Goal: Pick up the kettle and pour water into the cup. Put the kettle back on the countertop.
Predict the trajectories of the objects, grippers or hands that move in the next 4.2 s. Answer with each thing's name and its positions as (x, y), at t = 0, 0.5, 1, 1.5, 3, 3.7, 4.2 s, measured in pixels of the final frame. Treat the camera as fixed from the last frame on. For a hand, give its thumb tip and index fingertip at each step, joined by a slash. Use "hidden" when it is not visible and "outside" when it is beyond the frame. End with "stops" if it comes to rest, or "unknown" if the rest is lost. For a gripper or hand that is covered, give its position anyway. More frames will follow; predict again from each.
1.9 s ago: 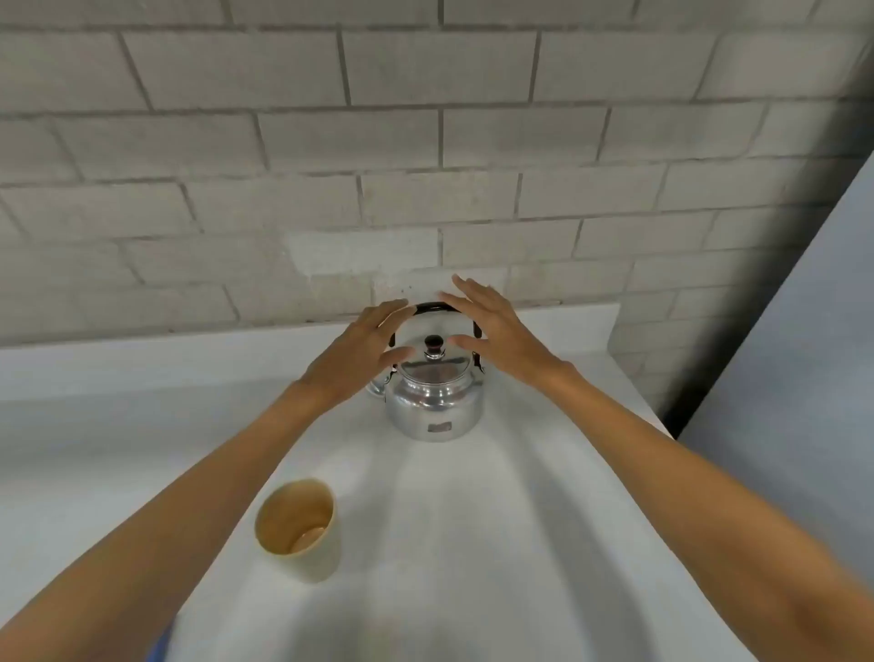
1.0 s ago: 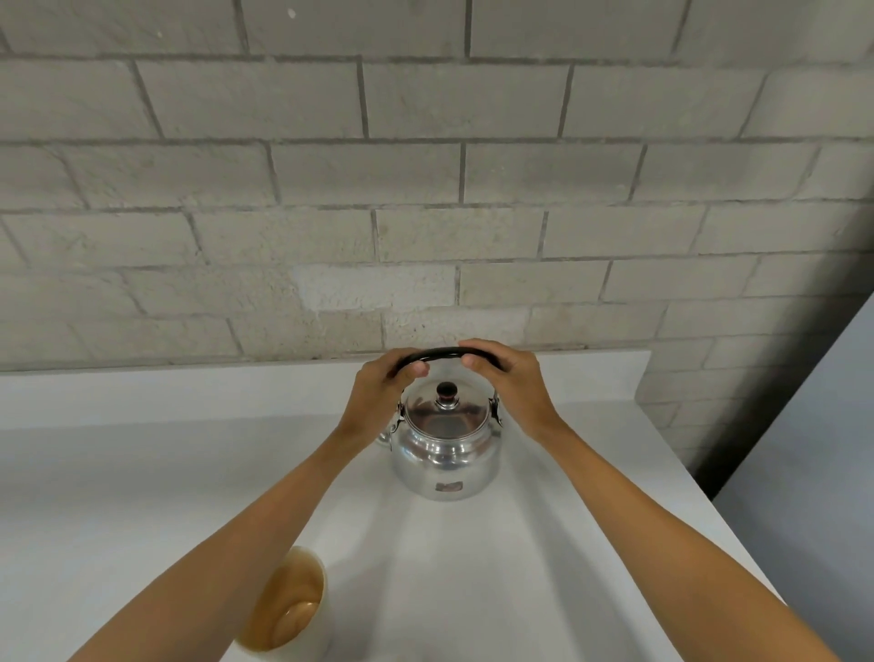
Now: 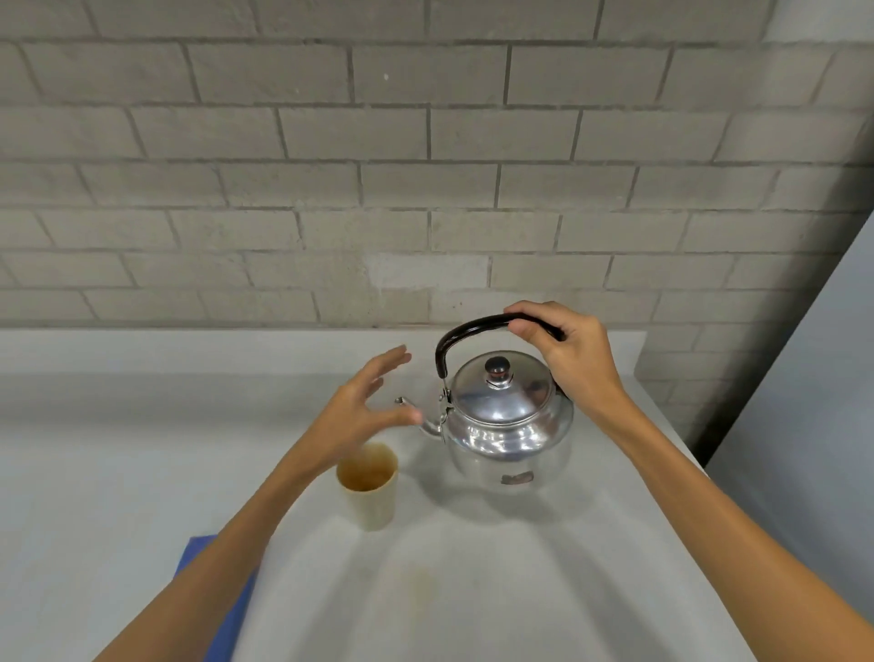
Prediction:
silver kettle with black handle: (505, 423) (489, 471) (489, 469) (499, 454) (518, 442) (515, 442) (489, 452)
left hand: (428, 415)/(411, 348) (378, 528)/(341, 441) (377, 517)/(365, 464) (376, 519)/(364, 464) (375, 520)/(364, 463) (376, 521)/(365, 464) (347, 463)/(338, 416)
right hand: (511, 323)/(504, 306) (471, 364)/(464, 348) (453, 372)/(443, 355) (456, 363)/(445, 350) (464, 350)/(453, 341) (466, 349)/(453, 337) (495, 345)/(484, 329)

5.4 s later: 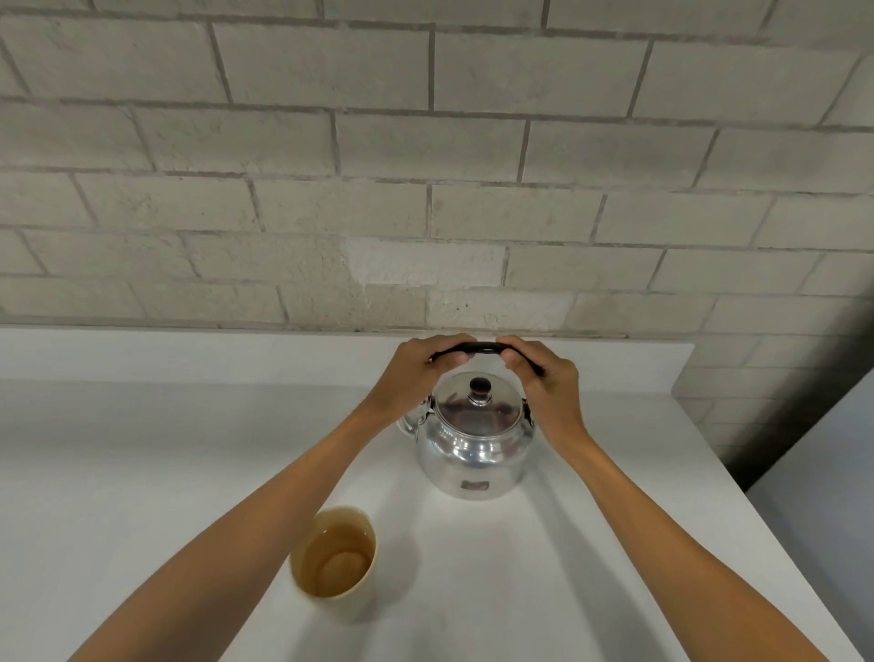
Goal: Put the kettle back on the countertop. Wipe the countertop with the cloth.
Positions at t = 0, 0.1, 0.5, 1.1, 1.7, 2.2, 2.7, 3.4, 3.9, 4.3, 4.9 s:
left hand: (466, 357)/(480, 343) (464, 349)/(476, 334) (460, 344)/(464, 322) (441, 380)/(439, 341) outside outside outside outside outside outside outside
right hand: (505, 354)/(499, 338) (501, 346)/(495, 331) (499, 343)/(493, 327) (540, 349)/(524, 335) outside outside outside/(173, 650) outside/(294, 659) outside outside/(346, 653) outside

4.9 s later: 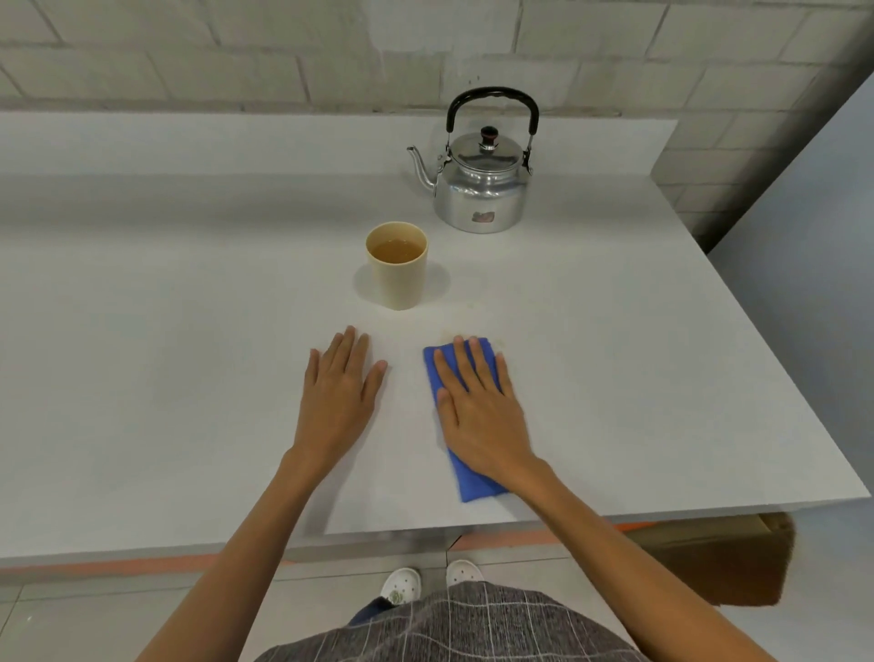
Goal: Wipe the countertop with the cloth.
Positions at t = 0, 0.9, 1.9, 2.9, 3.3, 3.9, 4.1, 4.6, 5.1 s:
folded blue cloth: (472, 416) (529, 399) (597, 380) (526, 394) (401, 390) (366, 408) (366, 407) (271, 399) (265, 396)
left hand: (380, 364)/(359, 331) (381, 369)/(360, 331) (381, 369)/(360, 332) (379, 369)/(360, 332) (336, 367)/(335, 334) (352, 455)/(310, 410) (349, 453)/(325, 426) (242, 450)/(216, 417) (302, 432)/(268, 405)
right hand: (444, 388)/(445, 346) (500, 371)/(503, 331) (566, 356)/(569, 319) (498, 367)/(495, 328) (370, 366)/(382, 325) (331, 345)/(335, 325) (329, 349)/(329, 339) (253, 331)/(250, 335) (268, 379)/(256, 327)

